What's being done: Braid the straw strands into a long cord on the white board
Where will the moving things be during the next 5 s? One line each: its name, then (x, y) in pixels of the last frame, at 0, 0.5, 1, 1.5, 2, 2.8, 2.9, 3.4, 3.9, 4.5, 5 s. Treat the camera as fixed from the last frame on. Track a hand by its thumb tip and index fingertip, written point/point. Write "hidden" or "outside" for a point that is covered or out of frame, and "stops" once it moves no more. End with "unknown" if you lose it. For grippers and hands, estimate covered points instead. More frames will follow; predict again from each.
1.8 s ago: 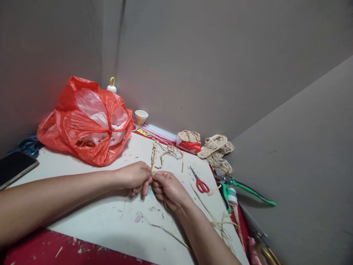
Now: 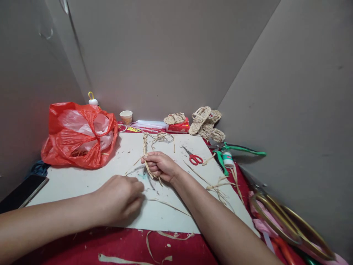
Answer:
long straw strand: (170, 206) (164, 215) (145, 210) (126, 204) (143, 200) (148, 207) (148, 207) (157, 203) (153, 205) (147, 208) (147, 209)
left hand: (141, 201)/(137, 204) (141, 213)/(149, 212) (143, 202)/(143, 203) (140, 161)/(138, 163) (141, 160)/(139, 159) (140, 165)/(140, 162) (140, 166)/(141, 162) (140, 160)/(141, 164) (144, 161)/(136, 166) (144, 163)/(142, 171) (143, 166)/(139, 171)
right hand: (143, 159)/(144, 162) (145, 158)/(146, 161) (144, 161)/(145, 165) (142, 161)/(144, 165) (139, 160)/(148, 165) (137, 160)/(142, 167) (137, 160)/(143, 168) (140, 159)/(143, 165) (141, 161)/(145, 167) (141, 164)/(144, 172) (148, 165)/(154, 171)

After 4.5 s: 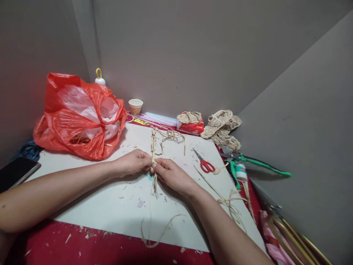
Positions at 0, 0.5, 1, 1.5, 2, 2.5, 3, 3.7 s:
braided straw cord: (153, 151) (153, 152) (153, 154) (153, 153) (152, 151) (152, 152) (153, 153) (150, 158)
long straw strand: (151, 213) (150, 214) (150, 214) (145, 211) (168, 195) (175, 194) (160, 204) (166, 206)
left hand: (154, 164)/(152, 172) (152, 166)/(148, 172) (151, 167)/(145, 172) (157, 164)/(150, 170) (156, 163)/(151, 170) (152, 166)/(147, 172) (150, 174)/(151, 180) (137, 160)/(140, 159)
right hand: (151, 164)/(153, 173) (159, 166)/(165, 175) (149, 175)/(149, 184) (144, 180)/(154, 195) (150, 159)/(151, 168) (151, 164)/(158, 171) (148, 164)/(158, 173) (146, 171)/(150, 173)

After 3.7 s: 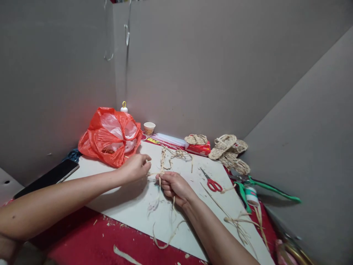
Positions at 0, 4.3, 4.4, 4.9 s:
braided straw cord: (162, 166) (155, 164) (158, 164) (159, 163)
long straw strand: (215, 202) (215, 202) (215, 202) (208, 194)
left hand: (152, 166)/(154, 167) (162, 176)/(155, 178) (163, 176)/(157, 178) (163, 174)/(159, 178)
right hand: (158, 176)/(161, 179) (193, 215)/(192, 222) (209, 198)/(210, 204) (214, 199)/(214, 200)

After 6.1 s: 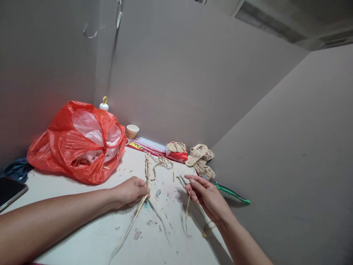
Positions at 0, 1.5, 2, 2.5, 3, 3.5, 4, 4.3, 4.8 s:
long straw strand: (187, 210) (172, 212) (170, 222) (167, 221) (162, 223) (168, 225) (170, 225) (171, 224) (164, 205)
right hand: (190, 179)/(186, 177) (169, 192)/(163, 185) (164, 185)/(164, 192) (158, 193)/(161, 197) (152, 193)/(153, 197) (152, 192)/(156, 196) (154, 193)/(155, 194) (153, 194)/(155, 195) (159, 189)/(160, 192)

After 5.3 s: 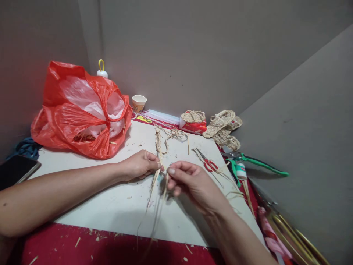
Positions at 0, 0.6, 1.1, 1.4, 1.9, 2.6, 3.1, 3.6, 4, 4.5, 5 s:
long straw strand: (160, 206) (155, 203) (196, 199) (177, 182) (223, 169) (188, 208) (200, 209) (185, 204) (183, 203) (184, 197) hidden
right hand: (168, 168)/(170, 172) (167, 167)/(170, 172) (176, 169)/(176, 169) (196, 156)/(197, 155) (227, 160)/(231, 162) (196, 177)/(185, 161) (190, 177)/(188, 182) (172, 173)/(176, 177) (165, 171)/(168, 177) (160, 167)/(163, 165) (161, 166)/(169, 177)

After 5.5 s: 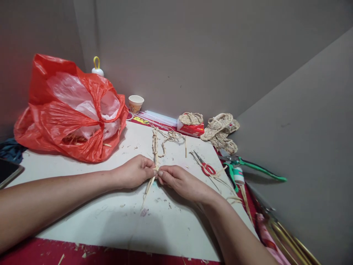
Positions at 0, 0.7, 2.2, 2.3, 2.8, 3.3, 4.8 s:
left hand: (162, 173)/(161, 184) (159, 173)/(153, 179) (154, 173)/(154, 170) (158, 176)/(158, 179) (159, 171)/(155, 179) (160, 173)/(154, 179) (158, 175)/(151, 178)
right hand: (160, 174)/(162, 185) (159, 174)/(168, 183) (155, 173)/(159, 181) (156, 173)/(160, 182) (159, 174)/(161, 185) (162, 177)/(160, 187) (154, 190)/(156, 192)

